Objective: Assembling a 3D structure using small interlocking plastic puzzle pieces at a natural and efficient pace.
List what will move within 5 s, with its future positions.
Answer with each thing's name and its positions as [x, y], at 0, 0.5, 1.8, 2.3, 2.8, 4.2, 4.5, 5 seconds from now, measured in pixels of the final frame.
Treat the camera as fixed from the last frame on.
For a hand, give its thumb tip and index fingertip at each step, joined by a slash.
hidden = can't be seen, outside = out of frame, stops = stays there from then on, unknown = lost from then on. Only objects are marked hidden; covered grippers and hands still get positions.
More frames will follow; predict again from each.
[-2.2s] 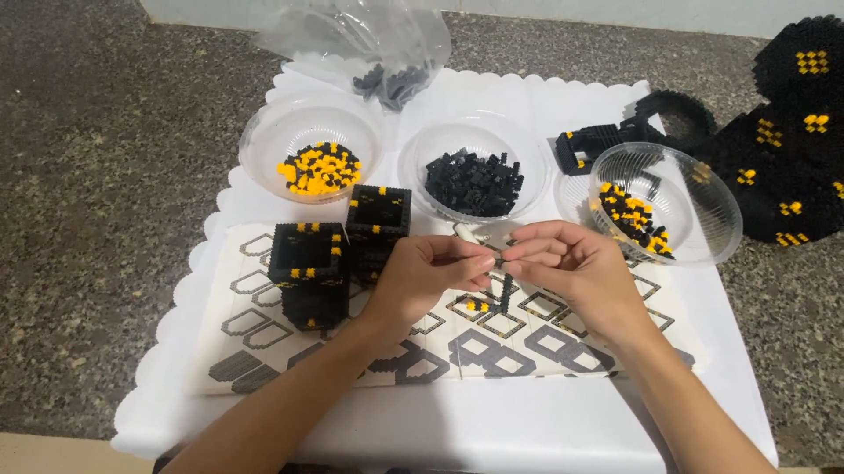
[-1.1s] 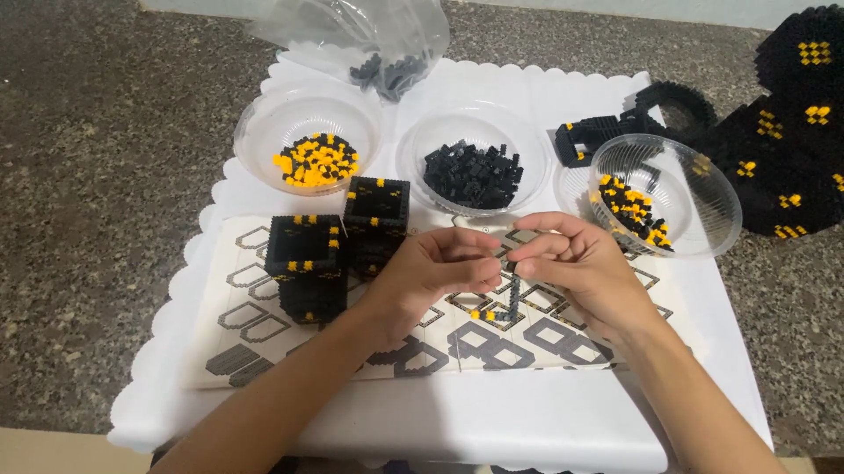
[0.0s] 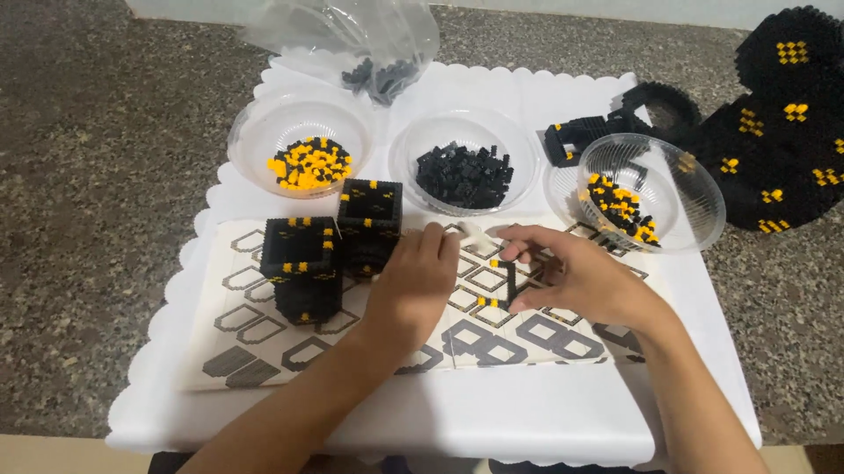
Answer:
black and yellow brick frame assembly: [509, 284] [496, 285] [493, 287] [494, 289] [492, 285] [484, 291] [483, 292] [494, 300]
small white plastic hammer: [473, 237] [480, 253] [495, 258] [501, 266] [501, 262] [483, 235] [473, 238] [467, 234]
left hand: [454, 255]/[447, 253] [460, 265]/[459, 260] [477, 254]/[472, 276] [480, 276]/[474, 292] [475, 270]/[471, 297] [461, 255]/[470, 235] [445, 264]/[461, 241] [466, 263]/[471, 256]
right hand: [506, 307]/[494, 247] [496, 304]/[485, 231] [495, 301]/[489, 227] [496, 307]/[484, 227] [490, 315]/[482, 228] [496, 287]/[485, 225] [485, 288]/[479, 230] [487, 288]/[477, 230]

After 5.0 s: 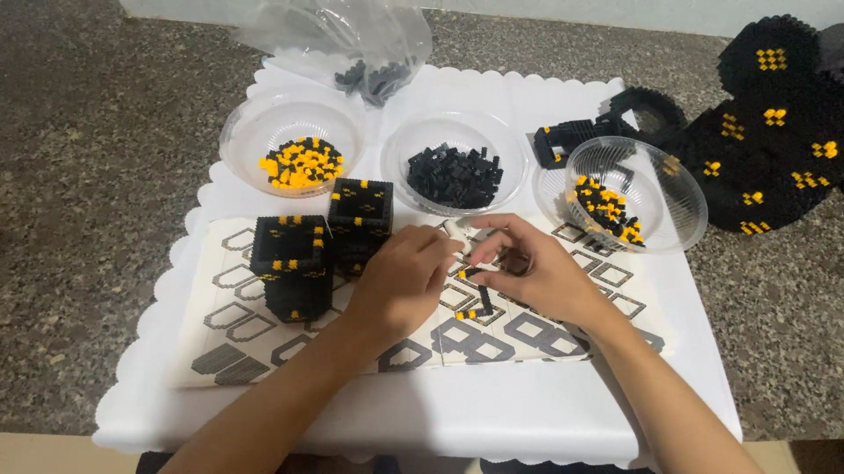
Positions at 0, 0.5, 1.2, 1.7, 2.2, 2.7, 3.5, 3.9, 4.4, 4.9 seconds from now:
black and yellow brick frame assembly: [483, 296] [478, 296] [470, 246] [476, 253] [478, 255] [473, 282] [493, 283] [489, 264] [500, 264] [492, 268]
left hand: [455, 259]/[460, 252] [461, 271]/[458, 266] [456, 248]/[466, 237] [459, 248]/[471, 237] [461, 249]/[471, 234] [469, 260]/[473, 231] [477, 259]/[480, 248] [464, 237]/[473, 227] [461, 244]/[465, 233] [465, 244]/[468, 236]
right hand: [476, 285]/[466, 227] [475, 279]/[463, 239] [616, 212]/[617, 199] [609, 216]/[604, 205] [591, 191]/[592, 193] [467, 260]/[462, 247] [474, 262]/[482, 225] [495, 248]/[492, 214] [505, 245]/[501, 213] [499, 254]/[495, 224]

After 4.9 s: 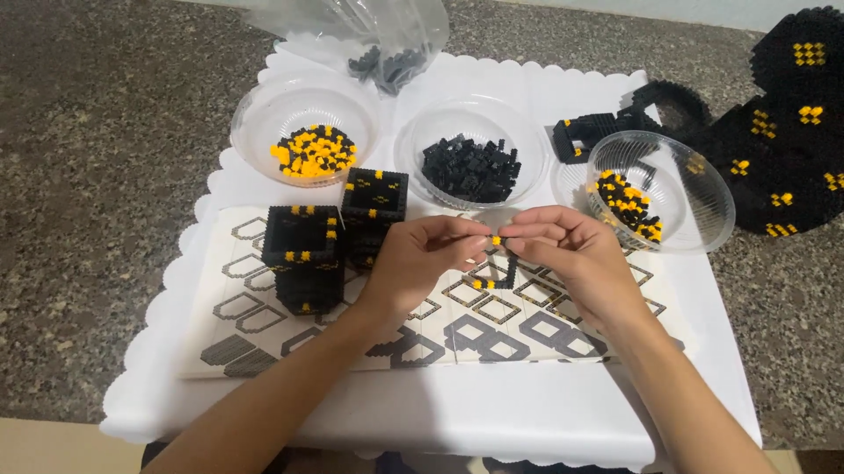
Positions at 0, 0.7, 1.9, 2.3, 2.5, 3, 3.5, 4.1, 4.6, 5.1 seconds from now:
black and yellow brick frame assembly: [510, 266] [508, 269] [512, 292] [513, 295] [513, 295] [513, 285] stops
small white plastic hammer: hidden [469, 222] [469, 222] [469, 222] [469, 222] [469, 222] [489, 228] [499, 246] [495, 248] [493, 218]
tiny black brick: [488, 240] [488, 241] hidden hidden hidden hidden [494, 263] [485, 263] stops
left hand: [484, 241]/[486, 232] [488, 245]/[490, 234] [488, 260]/[496, 253] [489, 266]/[494, 254] [490, 268]/[493, 261] [494, 239]/[494, 246] [456, 247]/[465, 234] [472, 256]/[466, 267] [472, 257]/[467, 269] [469, 237]/[474, 233]
right hand: [517, 251]/[513, 220] [514, 253]/[515, 225] [520, 270]/[516, 236] [517, 272]/[518, 244] [517, 273]/[518, 246] [513, 266]/[510, 234] [501, 323]/[496, 234] [496, 320]/[499, 220] [512, 324]/[505, 222] [529, 272]/[522, 223]

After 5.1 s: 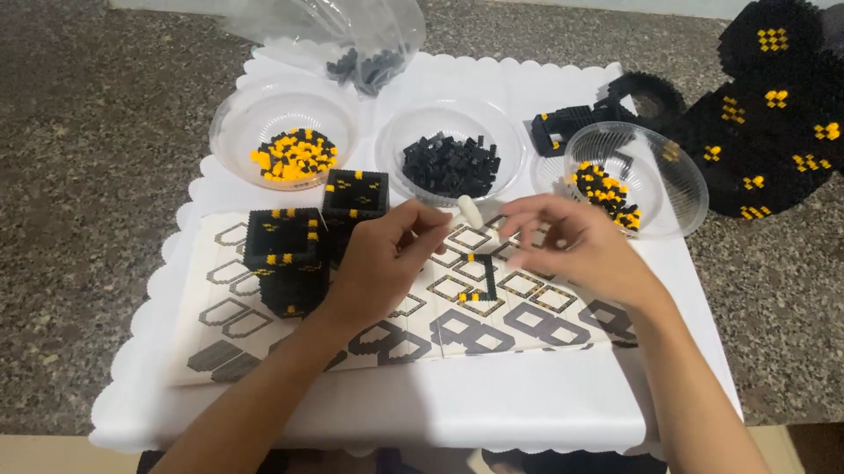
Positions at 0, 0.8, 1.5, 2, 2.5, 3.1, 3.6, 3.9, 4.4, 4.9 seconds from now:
black and yellow brick frame assembly: [489, 278] [486, 275] [486, 276] [488, 276] [486, 274] [487, 269] [481, 266] stops
small white plastic hammer: [470, 213] [474, 230] [477, 241] [468, 245] [474, 238] [465, 230] [452, 223] stops
left hand: [447, 233]/[452, 229] [452, 238]/[453, 253] [459, 245]/[445, 270] [447, 250]/[438, 274] [458, 248]/[449, 261] [453, 257]/[457, 243] [455, 256]/[454, 244] [457, 253]/[454, 241] [456, 253]/[459, 250] [455, 252]/[457, 250]
right hand: [508, 265]/[500, 217] [484, 301]/[478, 249] [484, 298]/[478, 236] [479, 301]/[470, 236] [481, 300]/[473, 237] [485, 294]/[478, 206] [489, 271]/[477, 223] [487, 268]/[478, 227] [616, 170]/[626, 161] [603, 214]/[596, 201]

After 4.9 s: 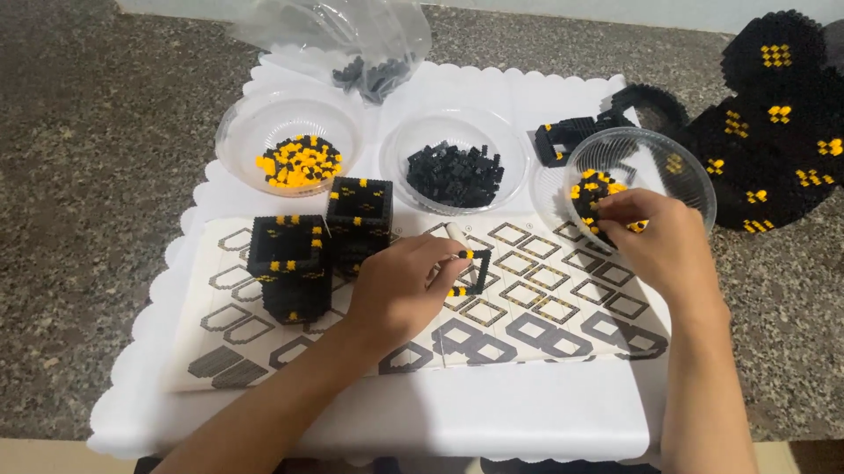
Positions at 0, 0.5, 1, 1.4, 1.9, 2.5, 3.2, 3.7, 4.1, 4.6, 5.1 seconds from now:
black and yellow brick frame assembly: [481, 273] [478, 269] [477, 268] [477, 268] [477, 269] [477, 270] [485, 290] [488, 292] [490, 284] [486, 282] [497, 275]
left hand: [458, 262]/[459, 259] [457, 261]/[459, 254] [458, 260]/[458, 255] [458, 260]/[455, 257] [458, 260]/[458, 259] [461, 261]/[459, 254] [469, 271]/[466, 256] [473, 268]/[484, 264] [474, 264]/[473, 260] [470, 263]/[469, 258] [458, 241]/[460, 239]
right hand: [606, 226]/[600, 212] [602, 238]/[592, 220] [593, 242]/[585, 225] [599, 229]/[588, 218] [616, 229]/[593, 207] [599, 184]/[609, 165] [471, 271]/[478, 209] [478, 274]/[487, 204] [484, 269]/[487, 211] [484, 290]/[482, 204] [492, 271]/[488, 229]

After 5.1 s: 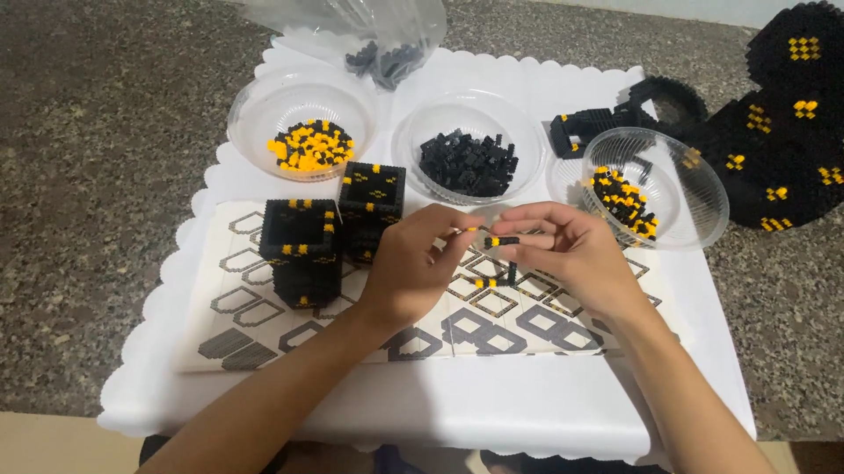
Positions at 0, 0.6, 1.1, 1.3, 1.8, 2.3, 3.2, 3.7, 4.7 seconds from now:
left hand: [472, 229]/[474, 227] [472, 227]/[480, 221] [477, 239]/[480, 226] [481, 243]/[481, 230] [477, 238]/[478, 227] [479, 236]/[479, 227] [478, 236]/[478, 230] [478, 241]/[482, 231] [484, 241]/[489, 229]

